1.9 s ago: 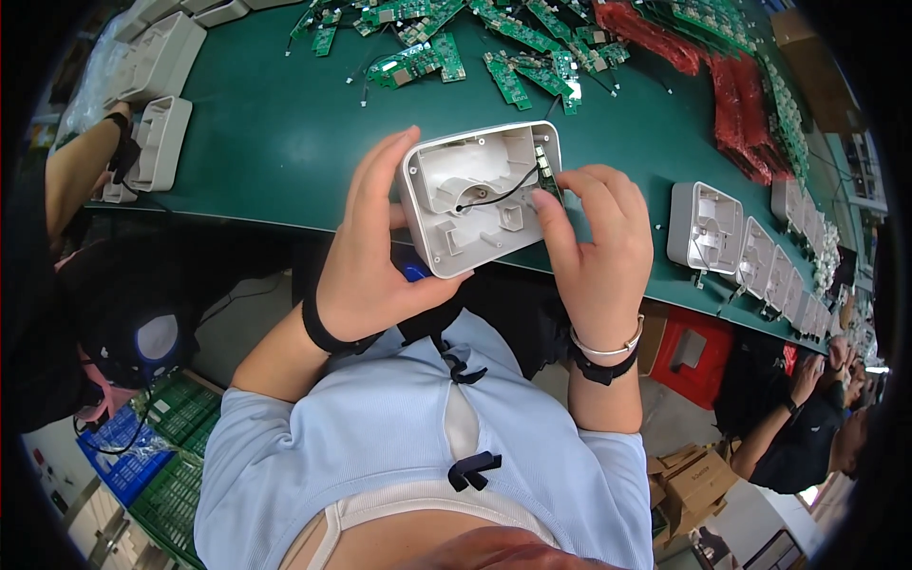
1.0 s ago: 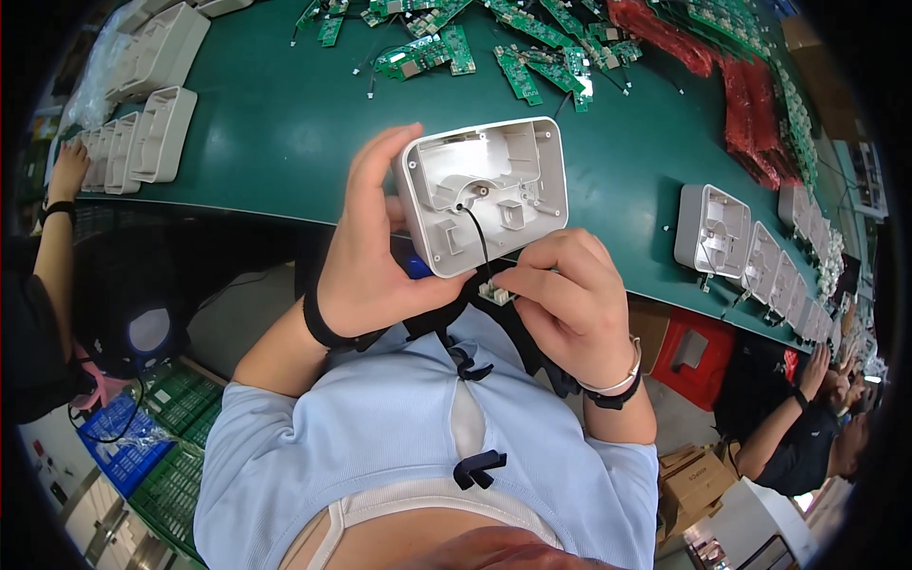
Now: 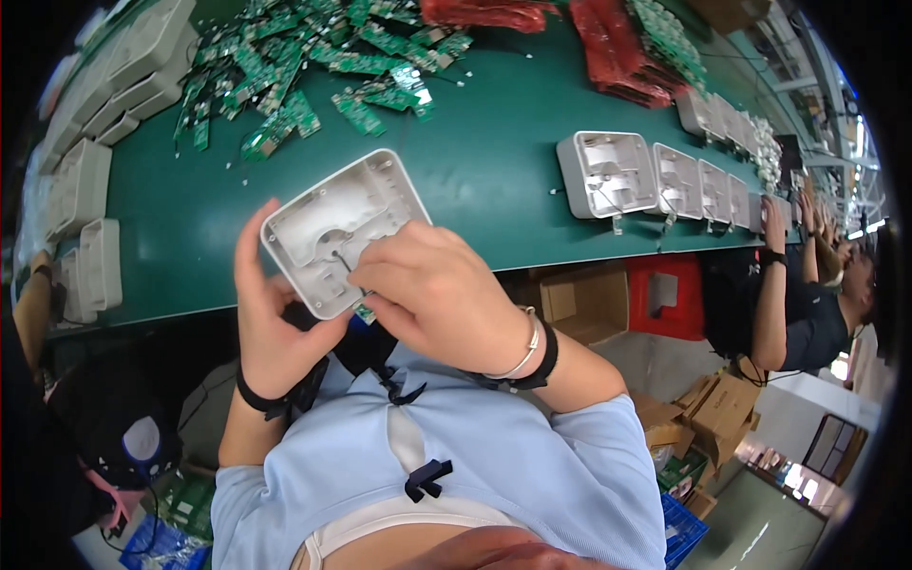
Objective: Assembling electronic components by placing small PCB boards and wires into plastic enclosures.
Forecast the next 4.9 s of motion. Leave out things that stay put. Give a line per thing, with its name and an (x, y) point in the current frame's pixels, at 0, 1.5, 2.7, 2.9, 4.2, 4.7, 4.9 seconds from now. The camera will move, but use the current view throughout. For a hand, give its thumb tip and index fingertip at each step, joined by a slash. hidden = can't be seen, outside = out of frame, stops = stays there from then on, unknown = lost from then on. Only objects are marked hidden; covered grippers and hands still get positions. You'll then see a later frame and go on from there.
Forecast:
white plastic enclosure: (346, 232) (583, 172) stops
white plastic enclosure: hidden (115, 54) (151, 45) (130, 60) (285, 255) (356, 232) (344, 237)
small green circuit board with black wire: (365, 312) hidden hidden (582, 223) stops
small green circuit board with black wire: hidden hidden hidden hidden (522, 164) (517, 150) (511, 145)
left hand: (348, 308)/(267, 202) (272, 266)/(238, 182) (116, 54)/(106, 62) (91, 65)/(90, 78) (232, 253)/(228, 253) (307, 226)/(293, 210) (320, 270)/(266, 201)
right hand: (377, 301)/(362, 287) (601, 221)/(595, 211) (556, 229)/(556, 217) (497, 213)/(498, 199) (492, 184)/(476, 169) (464, 196)/(462, 178) (458, 199)/(458, 176)

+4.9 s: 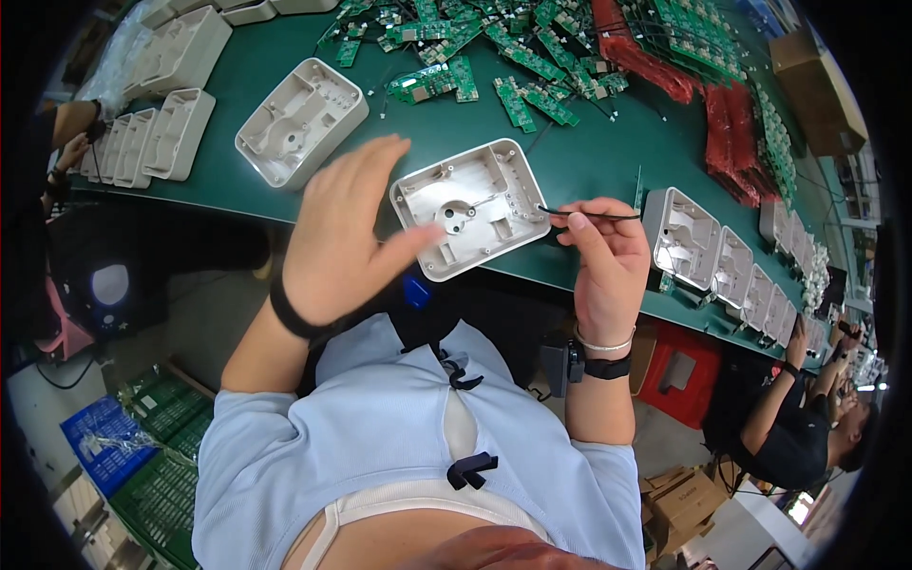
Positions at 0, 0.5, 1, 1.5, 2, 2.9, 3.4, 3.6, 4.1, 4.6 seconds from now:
white plastic enclosure: (470, 209) (483, 210) (491, 215) (485, 209) (481, 202) (481, 200) (483, 205) (544, 210) (605, 198) (573, 193)
small green circuit board with black wire: (638, 192) (588, 184) (552, 198) (555, 173) (550, 166) (479, 274) (478, 281) (522, 277) (587, 259) (588, 260)
left hand: (431, 231)/(407, 143) (453, 282)/(415, 145) (464, 288)/(457, 162) (459, 284)/(441, 152) (453, 279)/(432, 145) (448, 274)/(422, 148) (448, 283)/(423, 158) (427, 279)/(405, 146) (293, 193)/(214, 124) (310, 188)/(243, 112)
right hand: (577, 219)/(583, 199) (499, 240)/(512, 216) (493, 237)/(497, 230) (553, 220)/(569, 187) (564, 213)/(561, 188) (483, 295)/(490, 273) (493, 279)/(485, 263) (532, 280)/(528, 265) (602, 258)/(599, 236) (597, 111)/(606, 98)

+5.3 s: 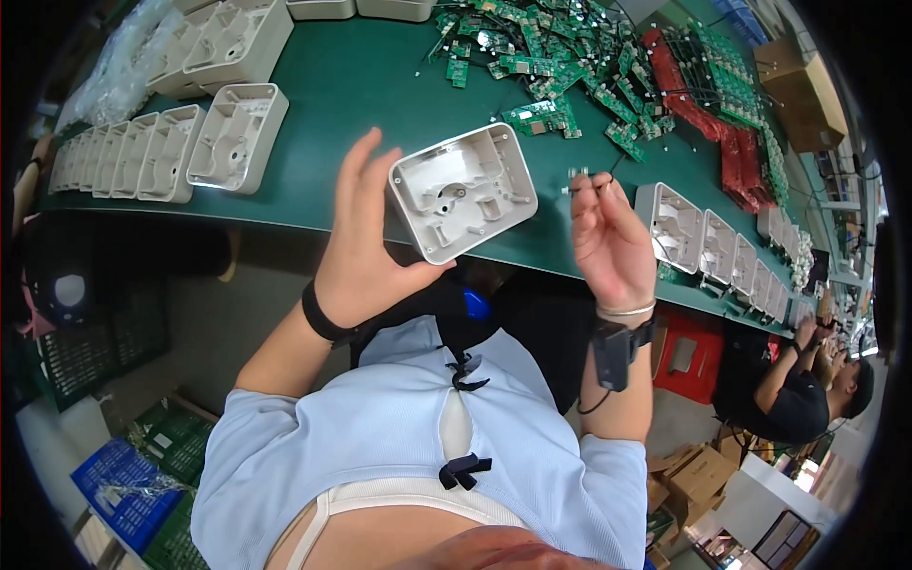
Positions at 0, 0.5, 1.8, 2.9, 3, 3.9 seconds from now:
white plastic enclosure: (463, 192) (469, 196) (464, 196) (460, 201) (460, 199) (531, 213)
small green circuit board with black wire: (579, 178) (558, 165) (515, 176) (470, 272) (469, 271) (514, 280)
left hand: (439, 251)/(396, 136) (453, 266)/(424, 146) (450, 266)/(411, 152) (440, 268)/(403, 152) (440, 268)/(402, 151) (496, 272)/(491, 143)
right hand: (601, 190)/(591, 178) (482, 217)/(481, 206) (513, 187)/(531, 159) (488, 285)/(485, 275) (486, 287)/(483, 277) (543, 283)/(536, 262)

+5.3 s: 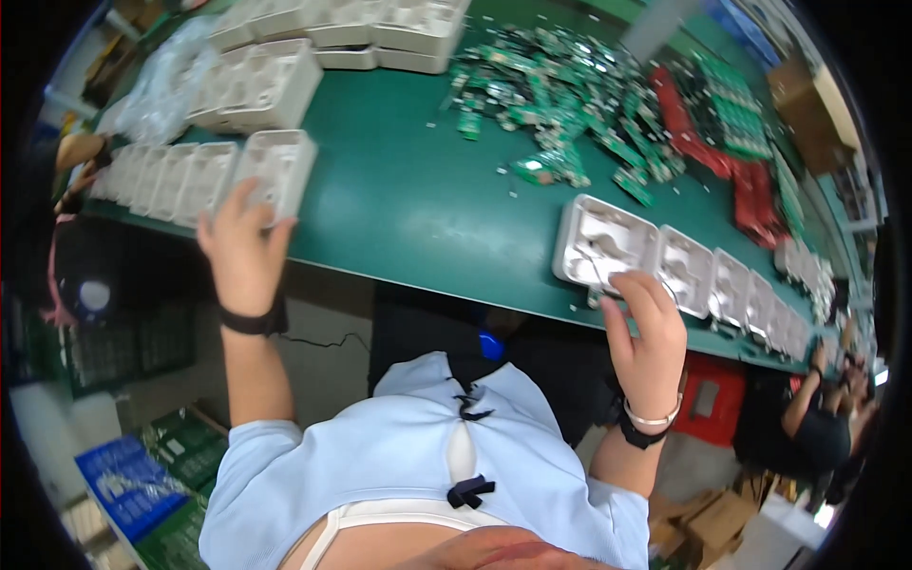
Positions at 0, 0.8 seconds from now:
white plastic enclosure: (274, 175) (433, 215)
left hand: (292, 225)/(274, 218) (414, 284)/(404, 283)
right hand: (621, 302)/(627, 280) (556, 182)/(550, 147)

